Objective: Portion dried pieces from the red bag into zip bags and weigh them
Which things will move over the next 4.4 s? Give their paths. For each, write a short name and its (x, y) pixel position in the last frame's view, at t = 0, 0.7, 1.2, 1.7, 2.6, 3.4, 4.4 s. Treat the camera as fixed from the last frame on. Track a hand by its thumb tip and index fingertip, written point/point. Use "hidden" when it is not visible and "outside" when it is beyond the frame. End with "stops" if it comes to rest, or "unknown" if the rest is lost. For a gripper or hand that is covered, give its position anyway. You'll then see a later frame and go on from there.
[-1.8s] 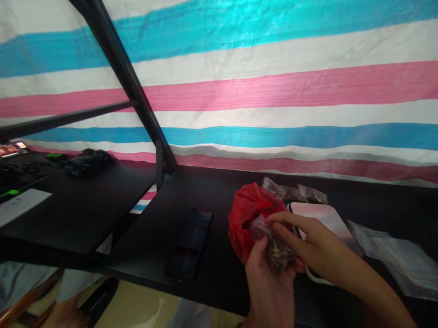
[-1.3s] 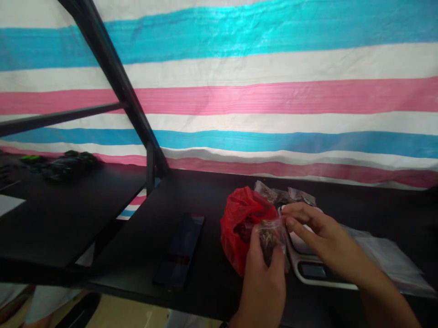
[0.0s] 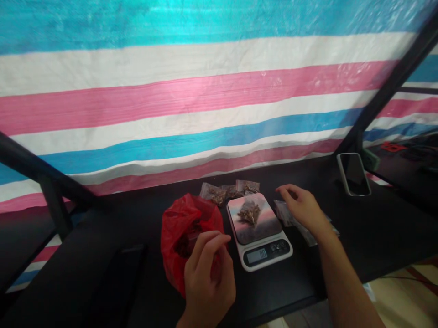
clear zip bag of dried pieces: (250, 214) (250, 214) (250, 214) (248, 214) (219, 232) (209, 236) (271, 175)
left hand: (219, 244)/(232, 241) (210, 246)/(223, 244) (212, 241)/(226, 240) (220, 234)/(233, 233) (212, 219)/(221, 223) (196, 226)/(204, 227) (173, 239)/(175, 230)
right hand: (280, 188)/(274, 192) (263, 193)/(259, 195) (258, 195)/(254, 193) (254, 198)/(252, 200) (225, 216)/(226, 201) (210, 221)/(207, 208) (265, 171)/(272, 173)

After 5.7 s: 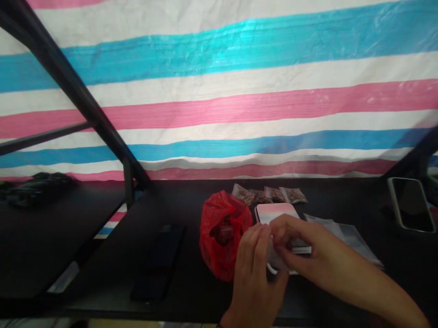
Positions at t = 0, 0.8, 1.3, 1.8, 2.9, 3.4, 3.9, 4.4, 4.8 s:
clear zip bag: (276, 253) (249, 290) (239, 291) (234, 291) (207, 271) (192, 258) (194, 254) (191, 246) (189, 243)
red plastic bag: (225, 234) (225, 234) (224, 234) (224, 242) (223, 243) (220, 247) (219, 245) (217, 249) (216, 251)
left hand: (279, 256)/(270, 229) (259, 295)/(244, 260) (244, 287)/(239, 263) (238, 286)/(234, 258) (210, 253)/(203, 246) (185, 239)/(185, 235) (190, 237)/(189, 234) (186, 226)/(190, 224) (196, 232)/(183, 224)
right hand: (273, 245)/(273, 249) (230, 235)/(225, 226) (251, 236)/(236, 224) (259, 298)/(252, 314) (228, 239)/(225, 231) (218, 238)/(213, 237) (224, 233)/(222, 229) (216, 231)/(212, 227) (222, 226)/(219, 232)

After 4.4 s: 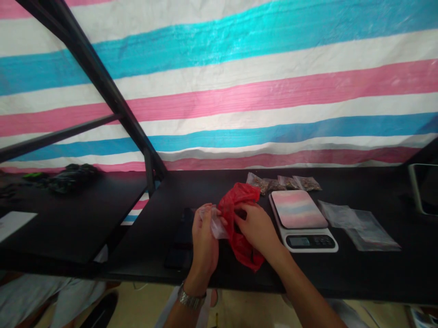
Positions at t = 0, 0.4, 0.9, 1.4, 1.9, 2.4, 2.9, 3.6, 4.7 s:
clear zip bag: (215, 223) (213, 220) (242, 225) (238, 223) (240, 226) (221, 227) (251, 275) (238, 257) (221, 236)
small clear plastic cup: hidden (242, 218) (251, 209) (241, 208) (247, 204) (253, 213) (251, 205) (255, 220) (242, 211)
left hand: (211, 205)/(211, 206) (220, 211)/(206, 204) (248, 224)/(239, 208) (246, 219)/(234, 201) (249, 223)/(234, 204) (213, 211)/(207, 199) (256, 270)/(254, 256) (236, 247)/(237, 239) (222, 222)/(220, 219)
right hand: (234, 213)/(229, 211) (241, 208)/(237, 214) (254, 204)/(249, 201) (246, 217)/(238, 201) (253, 215)/(250, 195) (255, 219)/(248, 215) (247, 208)/(244, 205) (257, 220)/(256, 221) (240, 210)/(239, 208)

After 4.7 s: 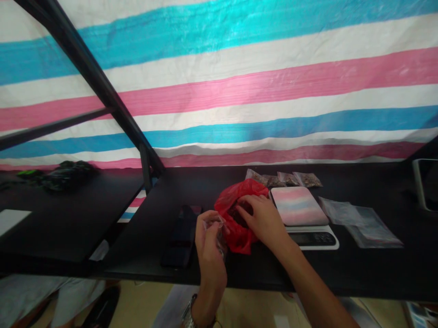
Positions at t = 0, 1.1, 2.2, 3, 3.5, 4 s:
clear zip bag: (218, 234) (238, 217) (237, 216) (241, 218) (238, 212) (205, 217)
small clear plastic cup: (241, 209) (245, 200) (237, 207) (243, 204) (254, 187) (245, 217)
left hand: (219, 220)/(217, 217) (245, 214)/(229, 196) (253, 210)/(245, 199) (256, 211)/(244, 198) (237, 201)/(244, 196) (183, 212)/(201, 196)
right hand: (238, 207)/(237, 205) (247, 195)/(246, 192) (247, 212)/(230, 200) (247, 208)/(238, 194) (260, 192)/(260, 176) (247, 217)/(244, 214)

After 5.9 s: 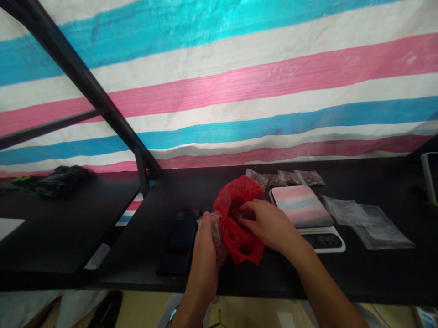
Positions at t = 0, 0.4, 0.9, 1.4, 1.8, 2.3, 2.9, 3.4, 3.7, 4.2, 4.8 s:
clear zip bag: (216, 235) (206, 234) (196, 235) (227, 225) (228, 220) (212, 221) (255, 208) (299, 203) stops
small clear plastic cup: (243, 215) (244, 213) (246, 210) (232, 207) (238, 201) (241, 218) (247, 217) (255, 216) stops
left hand: (210, 209)/(223, 212) (192, 209)/(208, 214) (212, 222)/(205, 219) (240, 218)/(231, 211) (242, 216)/(231, 207) (224, 216)/(214, 204) (249, 219)/(235, 192) (295, 262)/(315, 268) (291, 248)/(309, 252) (274, 213)/(288, 217) (252, 221)/(251, 219)
right hand: (243, 217)/(241, 213) (236, 217)/(233, 220) (243, 203)/(237, 207) (234, 212)/(228, 200) (241, 202)/(238, 191) (241, 211)/(239, 210) (266, 195)/(265, 201) (305, 189)/(303, 191) (316, 184)/(311, 188) (312, 184)/(305, 187) (305, 184)/(299, 186)

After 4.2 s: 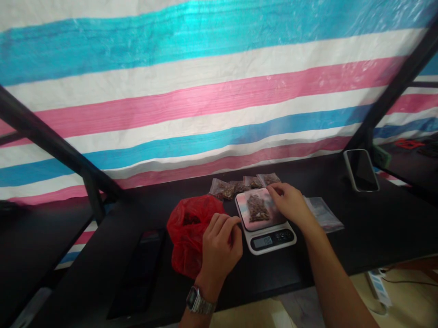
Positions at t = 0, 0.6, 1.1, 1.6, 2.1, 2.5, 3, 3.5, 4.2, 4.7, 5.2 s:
clear zip bag: (258, 207) (259, 206) (236, 210) (220, 245) (215, 245) (217, 238) (257, 208) stops
red plastic bag: (194, 233) (194, 233) (203, 238) (203, 237) (203, 237) (203, 237) (203, 237) (202, 237) (201, 226) stops
left hand: (232, 223)/(243, 224) (211, 235)/(212, 232) (204, 246)/(207, 242) (207, 242)/(218, 249) (207, 239)/(216, 249) (202, 242)/(215, 238) (230, 269)/(244, 255) (217, 266)/(219, 253) (211, 245)/(214, 239) (241, 263)/(256, 258) unknown
right hand: (269, 187)/(265, 191) (263, 188)/(260, 191) (241, 192)/(243, 195) (208, 219)/(206, 222) (202, 222)/(200, 229) (209, 222)/(209, 220) (261, 193)/(262, 193) (279, 184)/(275, 182) (277, 184)/(272, 183) (266, 189)/(262, 189) (259, 189)/(257, 192)

